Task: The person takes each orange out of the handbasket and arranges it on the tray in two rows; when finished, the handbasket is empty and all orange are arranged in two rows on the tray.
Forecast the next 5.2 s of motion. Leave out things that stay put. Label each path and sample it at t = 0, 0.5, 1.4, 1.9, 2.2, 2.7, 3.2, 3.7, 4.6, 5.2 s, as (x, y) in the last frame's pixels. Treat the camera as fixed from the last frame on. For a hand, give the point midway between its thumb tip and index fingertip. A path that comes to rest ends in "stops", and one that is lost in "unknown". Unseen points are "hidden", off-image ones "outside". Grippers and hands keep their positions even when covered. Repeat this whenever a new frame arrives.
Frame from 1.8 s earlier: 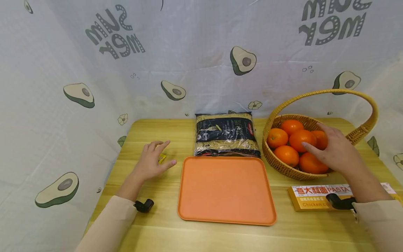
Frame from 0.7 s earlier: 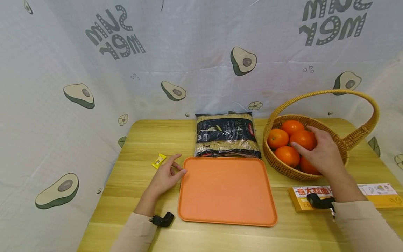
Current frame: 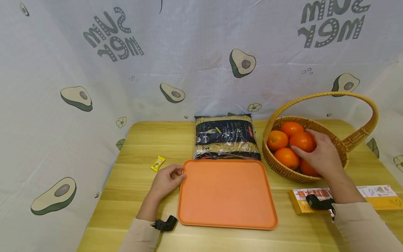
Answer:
orange: (302, 143) (302, 143) (303, 142) (302, 142) (298, 143) (284, 150) (268, 154) (252, 158) (220, 164) (204, 170)
left hand: (192, 173) (192, 174) (192, 174) (192, 174) (192, 174) (192, 174) (192, 174) (192, 174) (192, 183) (191, 186)
right hand: (309, 138) (310, 139) (311, 139) (310, 142) (307, 144) (292, 150) (276, 154) (257, 158) (223, 165) (207, 170)

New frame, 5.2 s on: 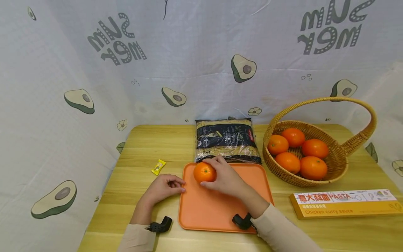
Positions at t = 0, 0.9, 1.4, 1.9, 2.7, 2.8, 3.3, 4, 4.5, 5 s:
orange: (205, 173) (193, 172) stops
right hand: (209, 173) (198, 172) (199, 172) (201, 172) (241, 158) (246, 157) (276, 151) (301, 153) (296, 159) (293, 161)

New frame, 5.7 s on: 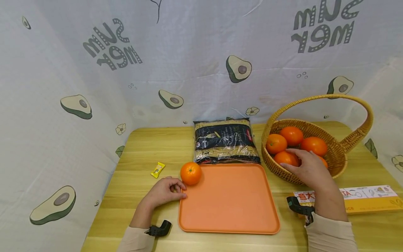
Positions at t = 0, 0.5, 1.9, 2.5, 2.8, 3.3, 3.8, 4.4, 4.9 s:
orange: (286, 161) (288, 156) (288, 150) (278, 148) (268, 151) (253, 154) (243, 158) (230, 167) (225, 173)
right hand: (291, 159) (296, 153) (296, 144) (282, 149) (273, 151) (262, 155) (251, 158) (237, 166) (233, 171)

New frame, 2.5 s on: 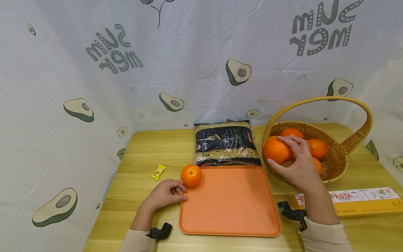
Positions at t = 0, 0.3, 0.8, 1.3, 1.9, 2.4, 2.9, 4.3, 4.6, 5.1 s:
orange: (278, 150) (268, 152) (253, 156) (243, 160) (230, 169) (225, 175) stops
right hand: (282, 151) (273, 153) (262, 157) (251, 160) (237, 168) (233, 173) (231, 173) (232, 172) (233, 172) (248, 161)

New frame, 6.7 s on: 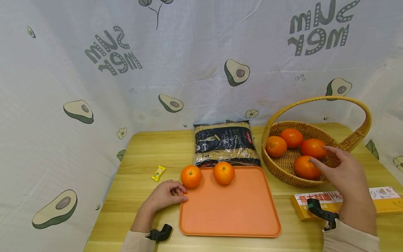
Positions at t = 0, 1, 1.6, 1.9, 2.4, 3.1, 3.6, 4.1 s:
orange: (307, 167) (307, 167) (306, 166) (307, 164) (307, 157) (280, 160) (268, 162) (258, 170)
right hand: (328, 154) (312, 163) (311, 162) (315, 160) (312, 153) (286, 157) (272, 161) (261, 169)

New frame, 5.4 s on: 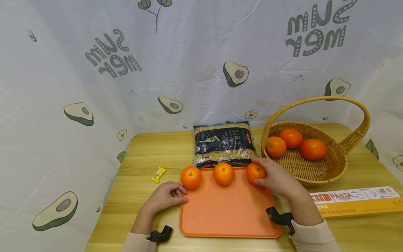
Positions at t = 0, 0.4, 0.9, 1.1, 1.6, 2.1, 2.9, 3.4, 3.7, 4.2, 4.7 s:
right hand: (261, 172) (261, 173) (263, 173) (268, 171) (283, 157) (287, 154) (289, 149) (281, 147) stops

